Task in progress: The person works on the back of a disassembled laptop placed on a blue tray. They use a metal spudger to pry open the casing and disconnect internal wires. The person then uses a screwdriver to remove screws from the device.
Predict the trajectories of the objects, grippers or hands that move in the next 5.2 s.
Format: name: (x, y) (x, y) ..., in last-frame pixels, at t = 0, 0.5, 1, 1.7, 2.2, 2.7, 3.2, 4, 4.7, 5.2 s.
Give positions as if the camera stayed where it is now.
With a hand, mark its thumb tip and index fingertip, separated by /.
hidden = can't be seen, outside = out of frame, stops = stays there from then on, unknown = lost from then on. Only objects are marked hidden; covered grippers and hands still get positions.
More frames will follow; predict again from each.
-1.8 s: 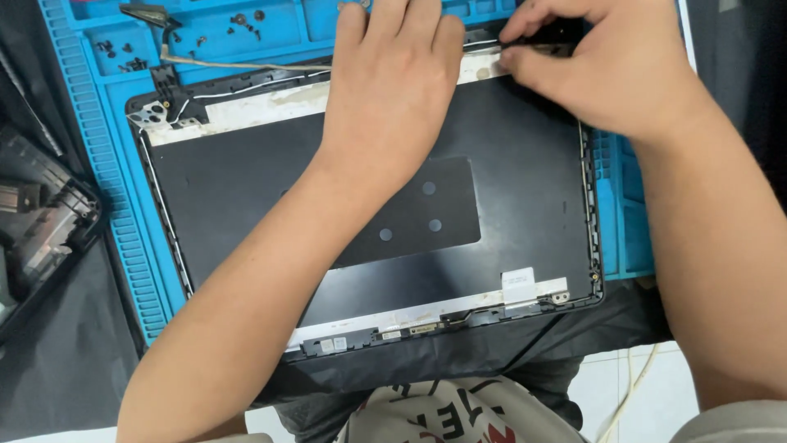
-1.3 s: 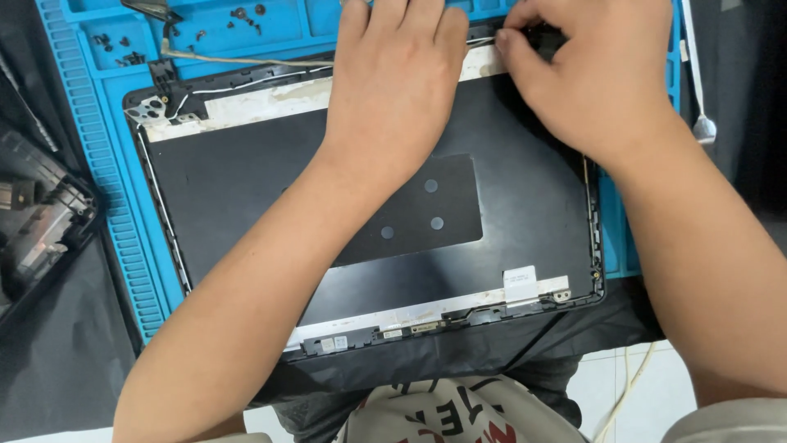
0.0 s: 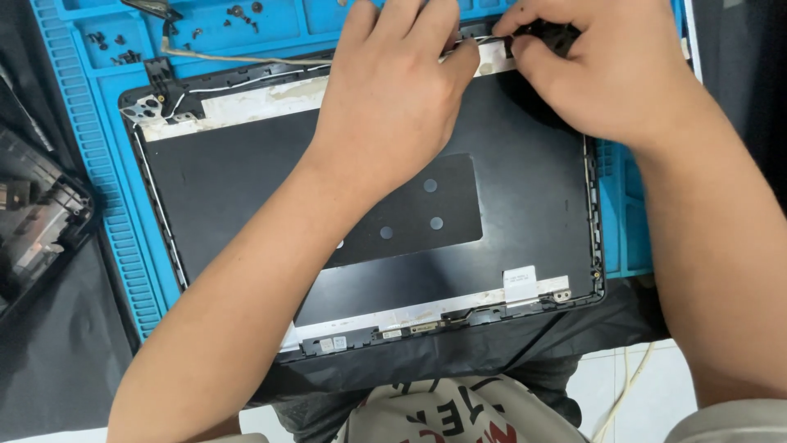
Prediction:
thin black and white antenna wires: (494, 37) (506, 35) (511, 38) (520, 31) (523, 37) (516, 37) (516, 32) (516, 28) (515, 24) (510, 36)
metal laptop hinge bracket: hidden (564, 31) (551, 42) hidden hidden (534, 64) (533, 59) (534, 56) (528, 53) hidden
left hand: (444, 74)/(446, 68) (445, 76)/(439, 72) (454, 101)/(470, 53) (493, 129)/(505, 39) (496, 133)/(512, 47) (493, 146)/(517, 70) (492, 146)/(507, 69) (503, 164)/(508, 68) (502, 167)/(505, 67) (463, 106)/(459, 43)
right hand: (524, 44)/(510, 29) (547, 45)/(522, 28) (578, 24)/(570, 17) (563, 47)/(551, 45) (557, 63)/(550, 45) (561, 54)/(548, 47) (554, 45)/(540, 38) (559, 43)/(541, 38) (545, 47)/(532, 44) (539, 52)/(529, 42)

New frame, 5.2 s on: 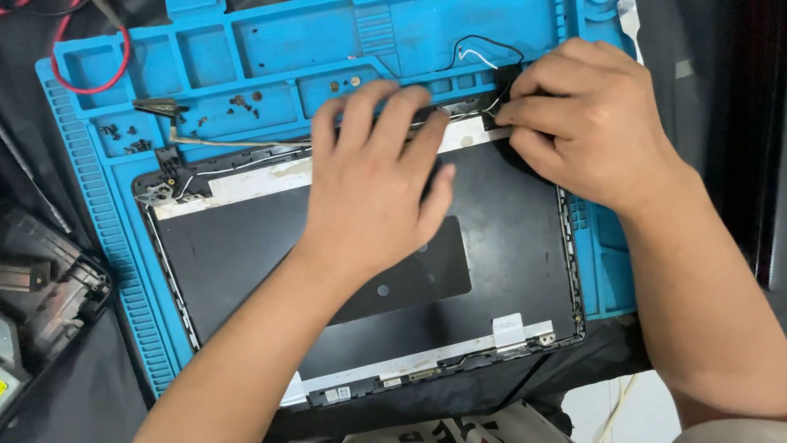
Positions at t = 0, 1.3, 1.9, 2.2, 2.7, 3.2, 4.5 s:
thin black and white antenna wires: (489, 108) (457, 115) (457, 114) (448, 114) (436, 113) (442, 111) (457, 109)
left hand: (447, 176)/(441, 120) (418, 150)/(416, 139) (432, 167)/(425, 133) (405, 156)/(401, 136) (405, 157)/(414, 123) (407, 158)/(420, 125) (430, 158)/(435, 121)
right hand: (519, 123)/(508, 116) (507, 121)/(488, 117) (513, 121)/(488, 115) (502, 129)/(477, 120) (493, 130)/(461, 117) (497, 133)/(469, 113) (511, 118)/(486, 114)

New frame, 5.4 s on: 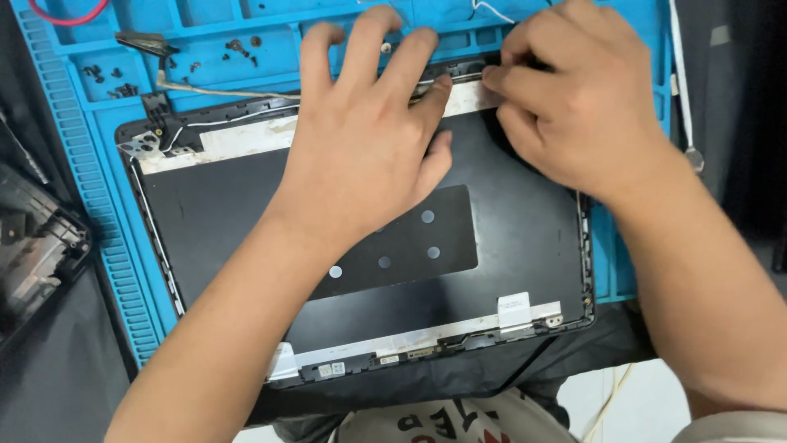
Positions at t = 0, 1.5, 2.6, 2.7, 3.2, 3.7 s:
grey display cable with black connector: (221, 92) (279, 100) (282, 108) (314, 104) (293, 104) (298, 106)
thin black and white antenna wires: (467, 76) (484, 85) (496, 82) stops
left hand: (439, 144)/(431, 88) (293, 128)/(311, 100) (293, 150)/(303, 105) (274, 146)/(290, 99) (241, 123)/(259, 109) (255, 130)/(259, 130)
right hand: (510, 101)/(491, 88) (502, 108)/(448, 82) (363, 134)/(342, 105) (358, 121)/(351, 107) (365, 114)/(333, 114) (359, 121)/(326, 111)

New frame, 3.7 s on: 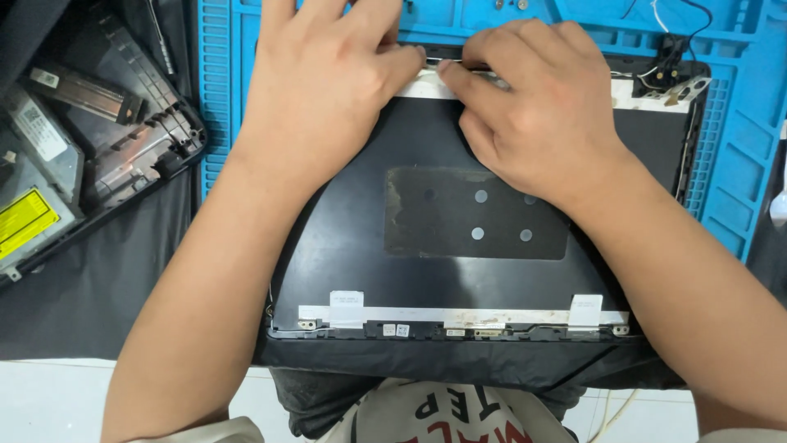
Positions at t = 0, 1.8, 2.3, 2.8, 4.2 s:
grey display cable with black connector: (430, 63) (360, 43) (359, 39) (362, 39) (393, 30)
thin black and white antenna wires: (644, 78) (644, 78) (644, 78) (644, 78) (689, 38)
right hand: (478, 93)/(454, 74) (439, 118)/(417, 61) (439, 116)/(418, 57) (436, 115)/(415, 58) (712, 13)/(730, 21)

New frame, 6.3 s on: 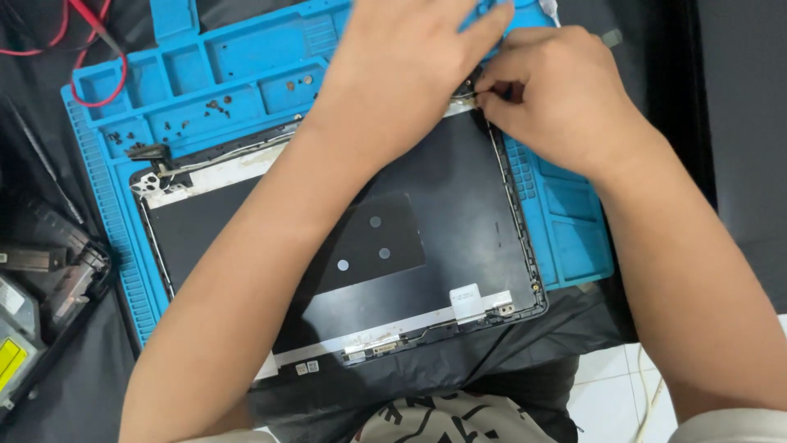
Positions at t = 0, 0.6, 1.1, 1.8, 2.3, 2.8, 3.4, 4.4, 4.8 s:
thin black and white antenna wires: hidden (451, 81) (451, 66) (432, 84) (432, 85) hidden hidden hidden hidden
left hand: (442, 58)/(482, 9) (448, 55)/(446, 57) (432, 110)/(439, 88) (423, 138)/(449, 99) (431, 140)/(451, 96) (432, 144)/(443, 97) (434, 127)/(444, 97) (439, 136)/(447, 101) (437, 144)/(446, 106)

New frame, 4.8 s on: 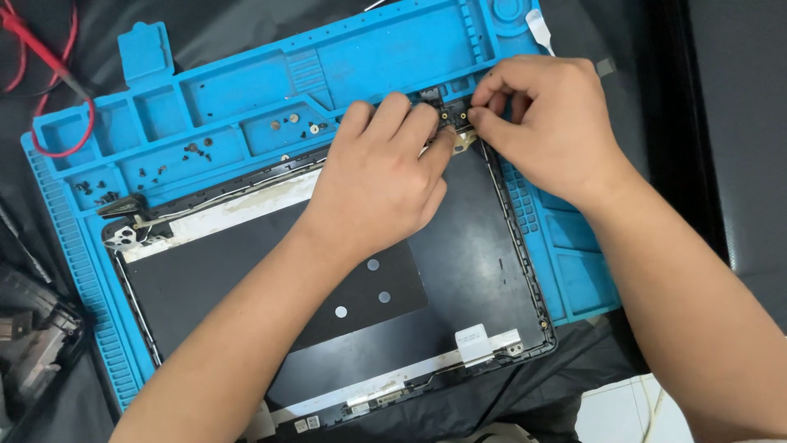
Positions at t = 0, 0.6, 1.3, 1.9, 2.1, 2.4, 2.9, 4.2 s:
metal laptop hinge bracket: (465, 140) (449, 144) (446, 146) (448, 154) (448, 154) (445, 148) (447, 151) (431, 158)
left hand: (436, 174)/(444, 134) (430, 153)/(412, 156) (411, 129)/(405, 130) (416, 132)/(407, 126) (417, 130)/(405, 129) (411, 128)/(402, 131) (410, 153)/(407, 147) (405, 128)/(406, 111)
right hand: (473, 116)/(479, 105) (462, 124)/(475, 119) (461, 125)/(476, 120) (451, 131)/(477, 123) (451, 132)/(477, 124) (450, 126)/(477, 123) (451, 126)/(478, 123) (442, 145)/(422, 133)

